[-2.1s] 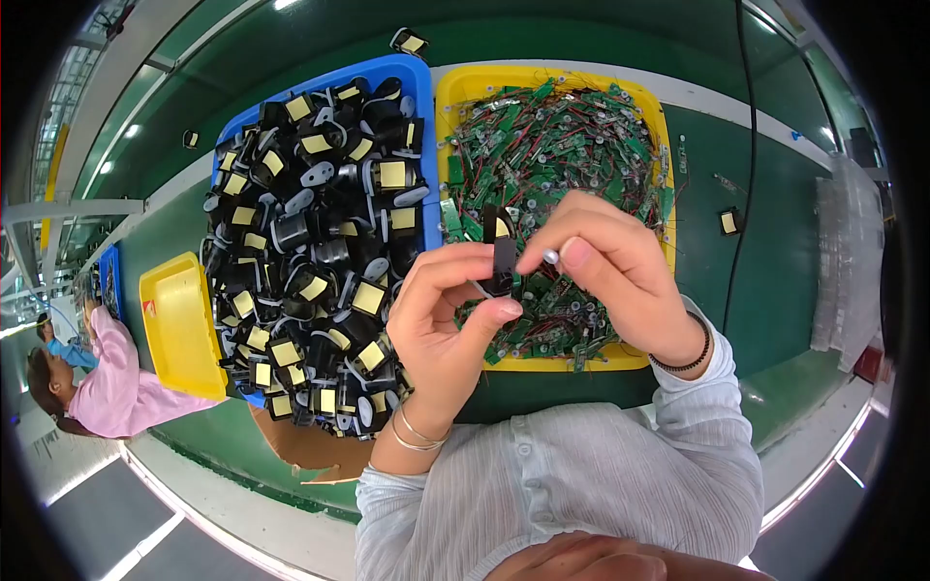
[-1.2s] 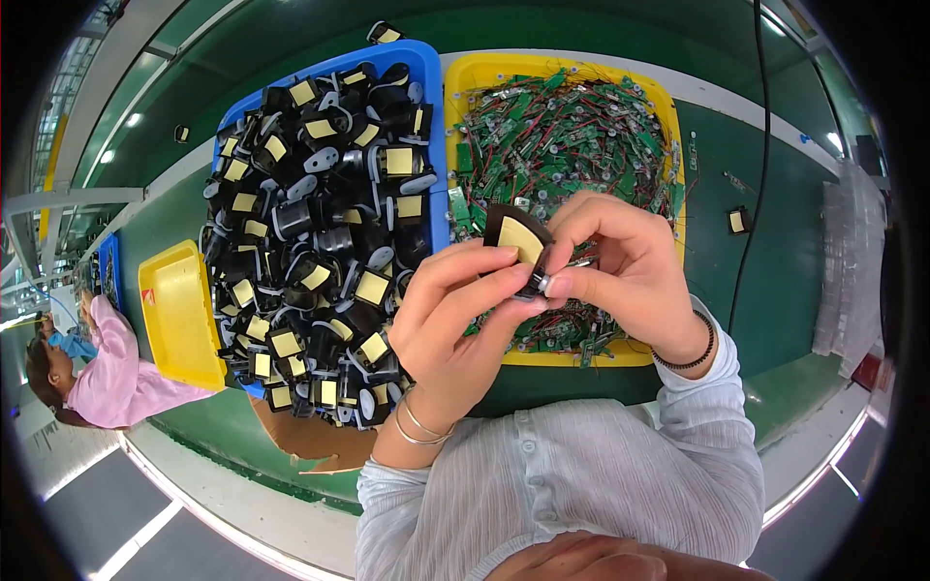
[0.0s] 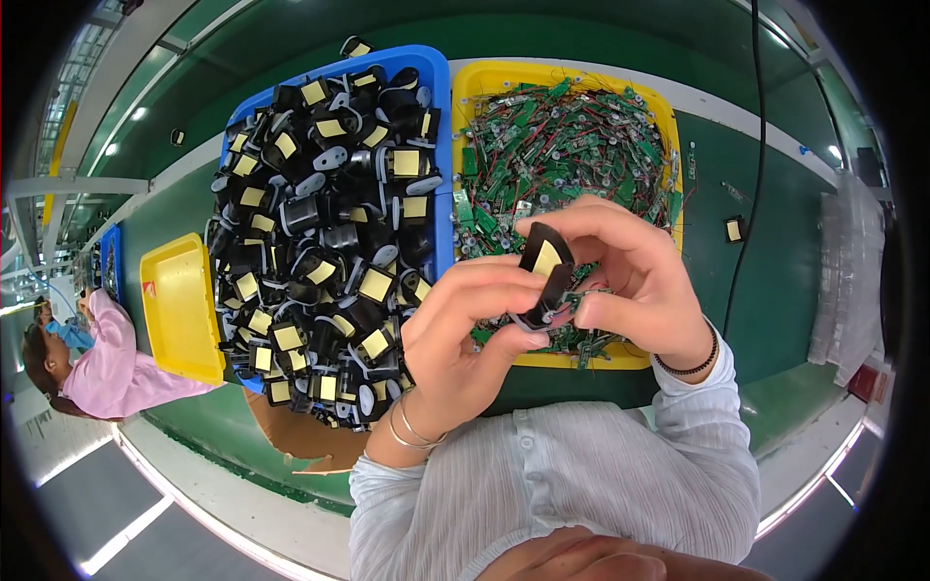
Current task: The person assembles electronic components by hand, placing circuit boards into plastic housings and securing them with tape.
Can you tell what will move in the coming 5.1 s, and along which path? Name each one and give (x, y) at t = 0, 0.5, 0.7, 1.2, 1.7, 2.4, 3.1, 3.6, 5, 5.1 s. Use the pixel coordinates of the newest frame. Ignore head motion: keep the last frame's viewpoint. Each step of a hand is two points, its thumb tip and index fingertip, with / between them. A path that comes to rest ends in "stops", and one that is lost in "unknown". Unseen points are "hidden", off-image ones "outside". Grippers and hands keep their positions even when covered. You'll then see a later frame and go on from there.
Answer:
black plastic housing with grey cap and yellow tape: (543, 273) (555, 280) (557, 288) (505, 295) (514, 287) (515, 287) (515, 266) (534, 266) (521, 34) (521, 34)
black plastic housing with grey cap and yellow tape: (330, 129) (330, 129) (330, 129) (330, 129) (330, 129) (330, 129) (330, 129) (330, 129) (355, 238) (402, 318)
small green circuit board with wires: (573, 302) (584, 302) (585, 312) (540, 307) (546, 296) (543, 289) (530, 303) (552, 297) hidden hidden
left hand: (549, 327)/(529, 292) (550, 318)/(541, 293) (559, 331)/(547, 302) (520, 299)/(503, 258) (508, 286)/(513, 231) (508, 281)/(508, 226) (524, 288)/(528, 236) (545, 302)/(553, 250) (360, 238)/(353, 201) (422, 330)/(402, 278)
right hand: (560, 312)/(538, 222) (562, 314)/(538, 256) (564, 312)/(547, 260) (543, 312)/(547, 292) (558, 288)/(561, 286) (550, 284)/(551, 271) (542, 311)/(553, 293) (559, 304)/(567, 287) (591, 145)/(587, 131) (593, 143)/(589, 130)

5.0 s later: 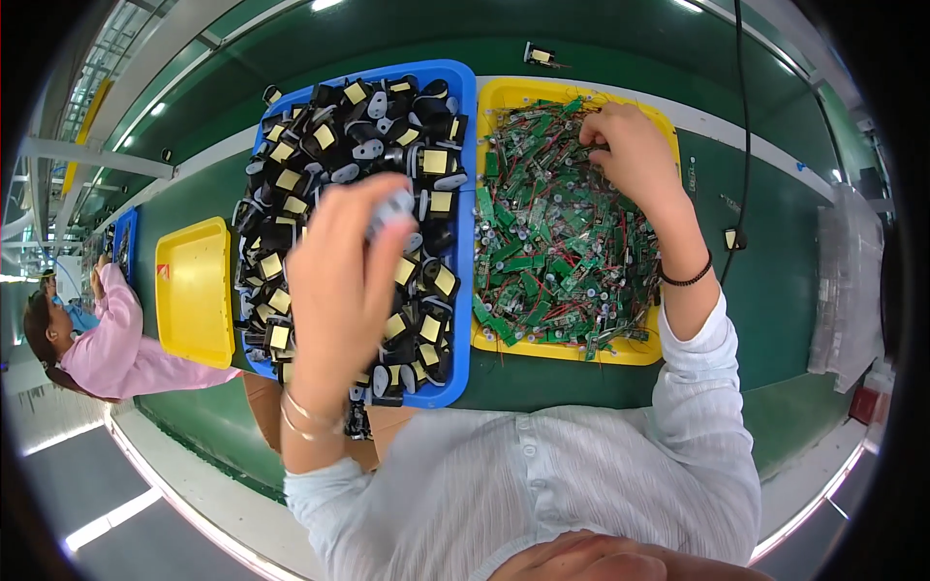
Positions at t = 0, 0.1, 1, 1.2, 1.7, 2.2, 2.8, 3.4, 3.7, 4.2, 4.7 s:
black plastic housing with grey cap and yellow tape: (389, 215) (429, 284) (554, 246) (553, 238) (556, 243) (552, 252) (544, 229) (531, 249) (530, 252) (523, 249) (530, 224)
small green circuit board with wires: hidden hidden (583, 270) (584, 272) (589, 271) (588, 268) (569, 263) (559, 262) (554, 272) (544, 272) (545, 272)
left hand: (395, 213)/(391, 180) (448, 293)/(433, 244) (550, 289)/(540, 247) (555, 294)/(543, 254) (558, 303)/(556, 264) (559, 308)/(560, 275) (549, 280)/(533, 242) (510, 262)/(507, 217) (505, 262)/(510, 223) (513, 271)/(505, 228) (534, 272)/(524, 211)
right hand: (597, 156)/(594, 143) (599, 154)/(595, 142) (573, 288)/(576, 268) (563, 292)/(575, 267) (571, 290)/(585, 268) (570, 293)/(547, 220) (579, 264)/(576, 235) (565, 262)/(563, 241) (563, 277)/(561, 251) (553, 282)/(553, 273) (549, 283)/(563, 275)

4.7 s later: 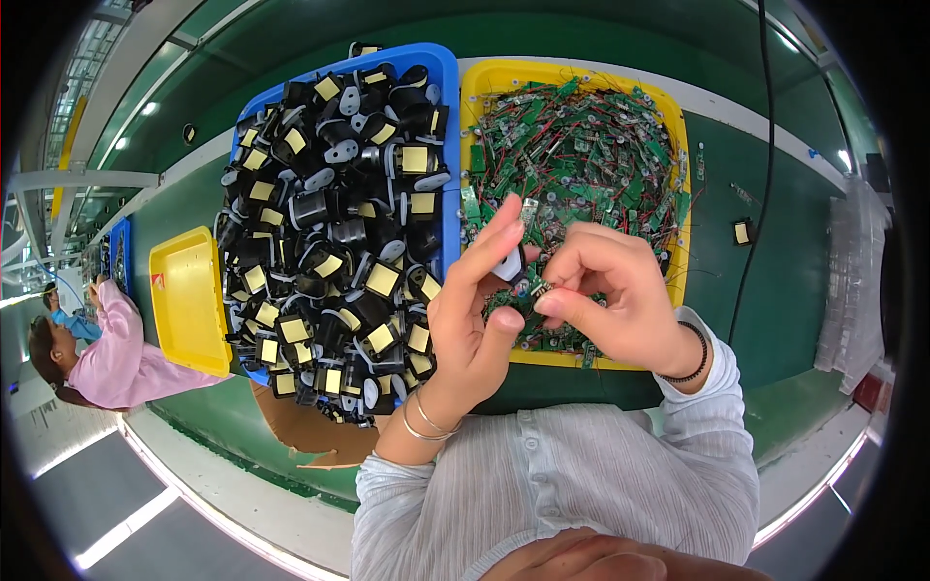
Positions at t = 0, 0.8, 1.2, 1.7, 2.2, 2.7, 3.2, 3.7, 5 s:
black plastic housing with grey cap and yellow tape: (510, 264) (508, 279) (498, 283) (499, 291) (558, 99) (555, 29) (521, 32) stops
black plastic housing with grey cap and yellow tape: (310, 206) (310, 206) (310, 206) (310, 206) (310, 206) (317, 207) (369, 299) (565, 275) (544, 253)
left hand: (524, 295)/(512, 226) (538, 306)/(528, 223) (532, 308)/(523, 233) (536, 307)/(532, 240) (406, 263)/(375, 211) (314, 214)/(285, 198) (404, 323)/(345, 282) (574, 310)/(555, 258) (557, 293)/(539, 242)
right hand: (541, 303)/(558, 293) (547, 304)/(558, 287) (542, 310)/(553, 290) (546, 315)/(554, 293) (595, 131)/(609, 116) (578, 35)/(577, 25) (630, 118)/(624, 110) (624, 139)/(620, 121) (583, 270)/(571, 259)

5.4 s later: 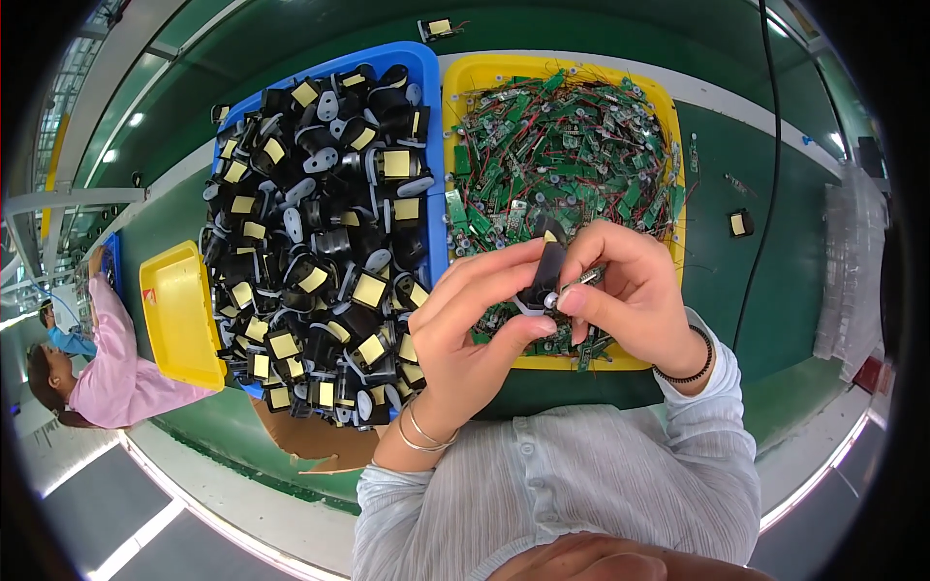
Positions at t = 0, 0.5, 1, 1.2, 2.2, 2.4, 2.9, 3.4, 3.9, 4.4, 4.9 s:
black plastic housing with grey cap and yellow tape: (545, 267) (537, 267) (540, 280) (542, 263) (529, 295) (528, 295) (529, 291) (524, 295) (524, 295) (526, 277) (514, 296)
small green circuit board with wires: (580, 283) (584, 288) (588, 292) (584, 280) (560, 307) (558, 306) (552, 302) (551, 307) (549, 308) (539, 311) (532, 318)
left hand: (559, 318)/(535, 267) (556, 322)/(536, 290) (551, 322)/(545, 296) (552, 307)/(541, 281) (523, 316)/(493, 254) (524, 312)/(492, 253) (523, 310)/(494, 255) (527, 322)/(491, 264) (530, 322)/(487, 268) (523, 307)/(506, 245) (541, 329)/(507, 273)
right hand: (561, 295)/(565, 281) (558, 306)/(572, 289) (558, 314)/(570, 297) (556, 299)/(567, 282) (569, 310)/(575, 293) (568, 304)/(574, 292) (561, 313)/(571, 293) (562, 314)/(571, 294) (558, 318)/(564, 302) (551, 321)/(565, 310) (541, 331)/(545, 314)

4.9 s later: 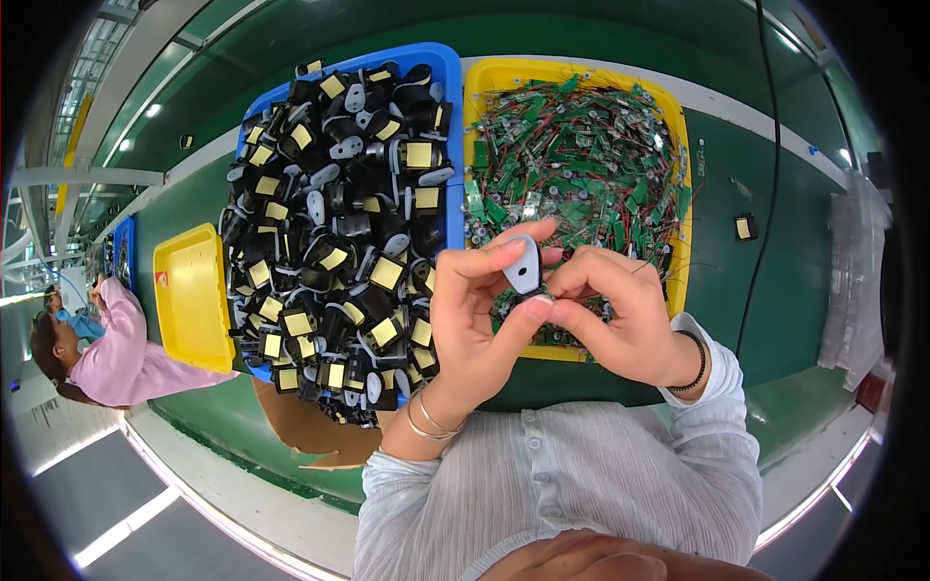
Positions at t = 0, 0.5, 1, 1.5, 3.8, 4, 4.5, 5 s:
black plastic housing with grey cap and yellow tape: (525, 269) (503, 239) (551, 22) (400, 35) stops
black plastic housing with grey cap and yellow tape: (340, 128) (340, 128) (343, 117) (345, 107) (549, 248) (551, 249) (547, 251) (552, 243)
left hand: (549, 303)/(518, 249) (536, 329)/(503, 239) (358, 132)/(336, 109) (362, 138)/(348, 114) (562, 297)/(538, 255) (564, 297)/(542, 256) (562, 296)/(549, 269) (551, 285)/(543, 249)
right hand: (549, 310)/(553, 293) (582, 259)/(587, 242) (574, 38)/(572, 26) (639, 105)/(638, 93) (571, 282)/(577, 273) (571, 285)/(583, 271) (567, 281)/(591, 270) (569, 280)/(573, 263)

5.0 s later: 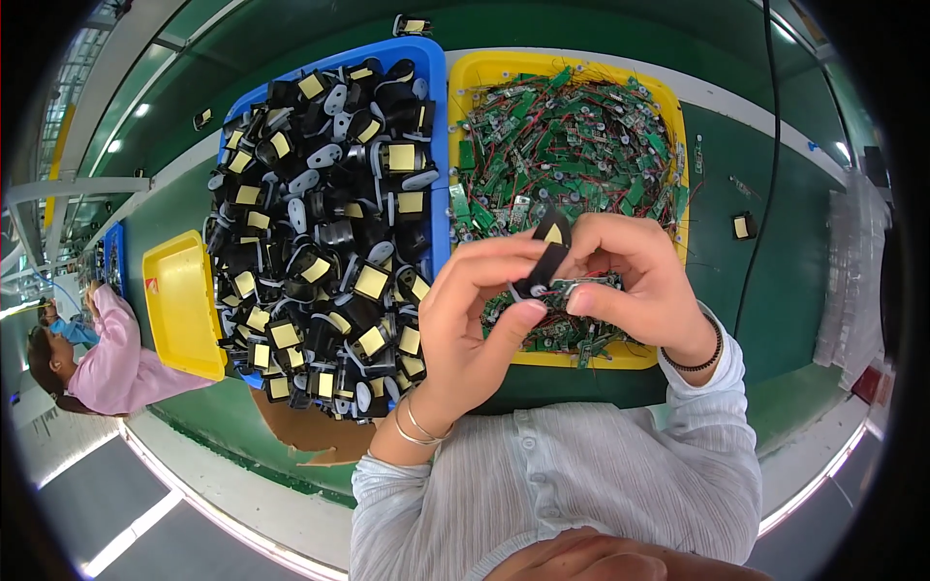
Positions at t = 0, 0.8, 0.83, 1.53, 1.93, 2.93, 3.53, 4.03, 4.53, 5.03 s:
black plastic housing with grey cap and yellow tape: (543, 257) (532, 278) (533, 278) (528, 297) (529, 298) (528, 293) (523, 281) (528, 284) (526, 289) (549, 9)
small green circuit board with wires: (578, 286) (559, 302) (558, 306) (563, 308) (559, 308) (543, 325) (540, 317) (544, 324) hidden hidden
left hand: (542, 303)/(533, 266) (542, 313)/(520, 274) (548, 313)/(521, 271) (522, 313)/(522, 247) (535, 314)/(517, 253) (524, 320)/(548, 269) (527, 326)/(546, 278) (539, 334)/(552, 276) (546, 328)/(553, 272) (312, 166)/(326, 132)
right hand: (561, 298)/(566, 279) (561, 317)/(562, 297) (565, 316)/(563, 296) (578, 318)/(580, 293) (571, 318)/(574, 303) (553, 340)/(562, 329) (546, 329)/(557, 317) (547, 333)/(561, 317) (553, 325)/(558, 306) (568, 17)/(567, 11)

